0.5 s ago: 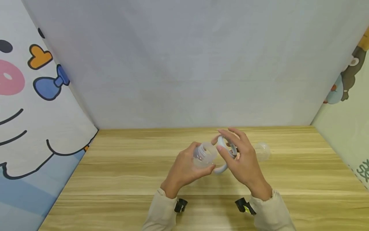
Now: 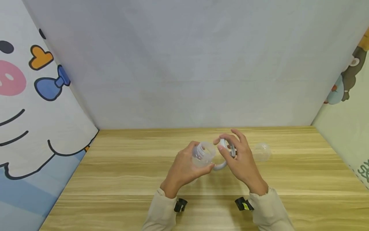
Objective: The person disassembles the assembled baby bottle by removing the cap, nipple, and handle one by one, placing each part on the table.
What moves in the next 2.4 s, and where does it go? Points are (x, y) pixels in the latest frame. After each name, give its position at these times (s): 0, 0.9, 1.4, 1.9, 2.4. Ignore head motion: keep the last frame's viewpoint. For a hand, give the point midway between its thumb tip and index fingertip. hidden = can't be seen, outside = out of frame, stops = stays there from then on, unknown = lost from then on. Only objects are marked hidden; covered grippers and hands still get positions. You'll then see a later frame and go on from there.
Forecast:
clear plastic baby bottle: (204, 155) (202, 155) (200, 152) (183, 142) (182, 146)
white bottle handle ring with straw: (225, 153) (220, 160) stops
left hand: (205, 153) (204, 152) (203, 149) (186, 138) (183, 140)
right hand: (214, 142) (210, 152) stops

